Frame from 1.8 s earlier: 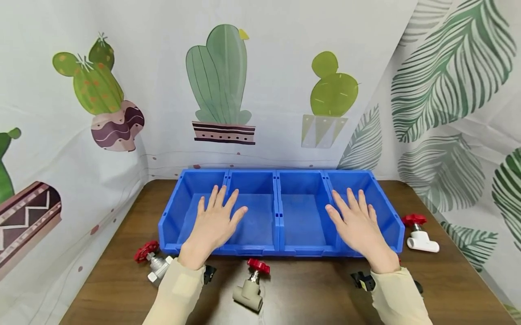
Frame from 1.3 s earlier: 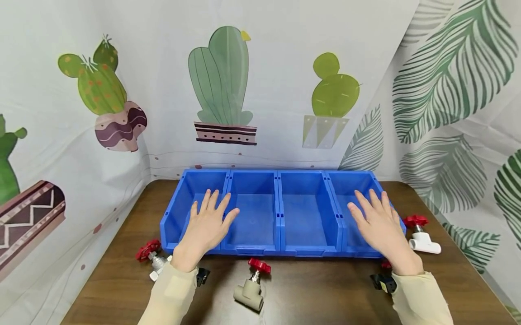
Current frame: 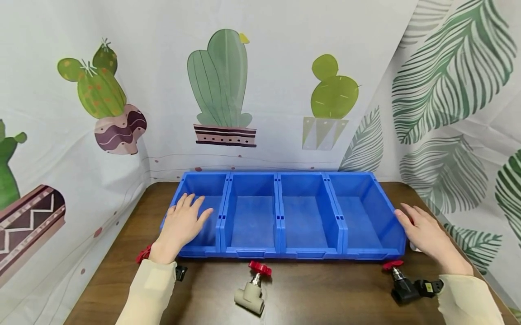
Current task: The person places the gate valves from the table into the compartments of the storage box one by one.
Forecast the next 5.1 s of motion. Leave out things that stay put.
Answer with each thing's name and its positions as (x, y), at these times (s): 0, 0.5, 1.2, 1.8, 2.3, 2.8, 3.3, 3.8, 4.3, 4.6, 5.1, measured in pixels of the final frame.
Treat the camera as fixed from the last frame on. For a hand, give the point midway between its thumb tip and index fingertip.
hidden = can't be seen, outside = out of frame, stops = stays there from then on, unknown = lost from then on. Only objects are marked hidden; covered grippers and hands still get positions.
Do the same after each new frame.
white gate valve with red handwheel: (420, 238) (420, 238) (420, 238) (420, 238) (420, 238) (420, 238) (423, 230) (417, 219) (410, 206) (394, 203) (370, 202)
left hand: (208, 204) (200, 202) (180, 197) (178, 200) stops
right hand: (404, 208) (413, 212) (421, 216) (431, 226) unknown

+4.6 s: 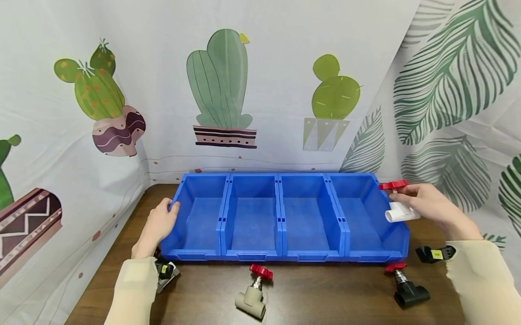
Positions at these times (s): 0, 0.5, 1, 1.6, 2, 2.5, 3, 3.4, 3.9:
white gate valve with red handwheel: (398, 205) (374, 205) (360, 208) (354, 213) stops
right hand: (395, 198) (370, 199) (358, 203) (353, 209) (353, 212) stops

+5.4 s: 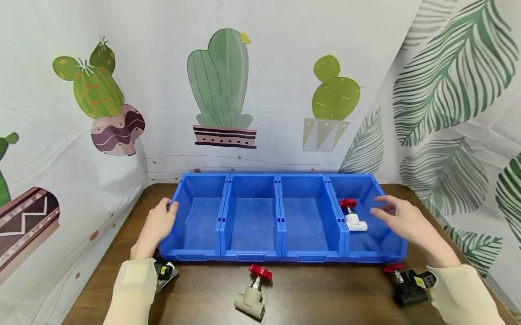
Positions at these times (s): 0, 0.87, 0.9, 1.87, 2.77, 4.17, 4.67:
right hand: (375, 207) (409, 222) (409, 224) (406, 254) unknown

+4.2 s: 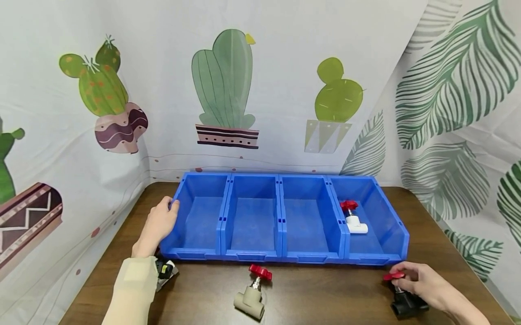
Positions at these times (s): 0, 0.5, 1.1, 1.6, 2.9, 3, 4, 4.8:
black gate valve with red handwheel: (403, 297) (397, 291) (374, 275) (347, 256) (305, 215) (304, 215) (302, 214) (299, 217)
right hand: (396, 280) (391, 275) (366, 258) (341, 239) (304, 203) (303, 203) (301, 203) (300, 206)

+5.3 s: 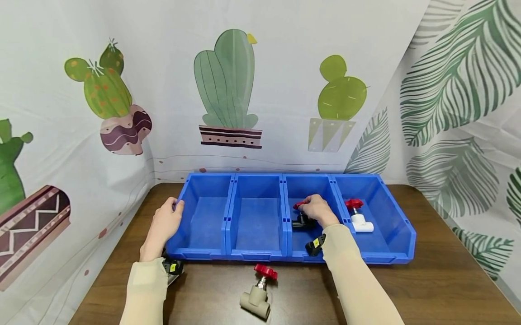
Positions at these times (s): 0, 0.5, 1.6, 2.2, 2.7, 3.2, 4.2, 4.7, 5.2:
right hand: (303, 207) (305, 203) (320, 180) (358, 178) (382, 184) (399, 195) (401, 204) stops

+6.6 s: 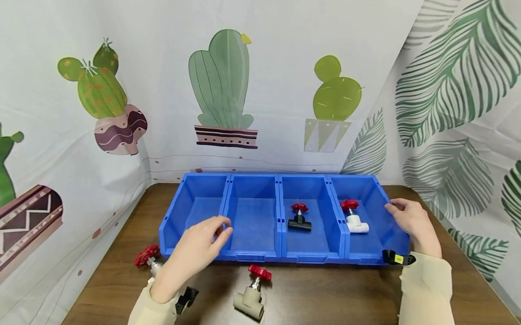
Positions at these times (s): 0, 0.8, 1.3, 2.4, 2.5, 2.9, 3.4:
left hand: (233, 229) (258, 260) (260, 269) (264, 284) (264, 285) stops

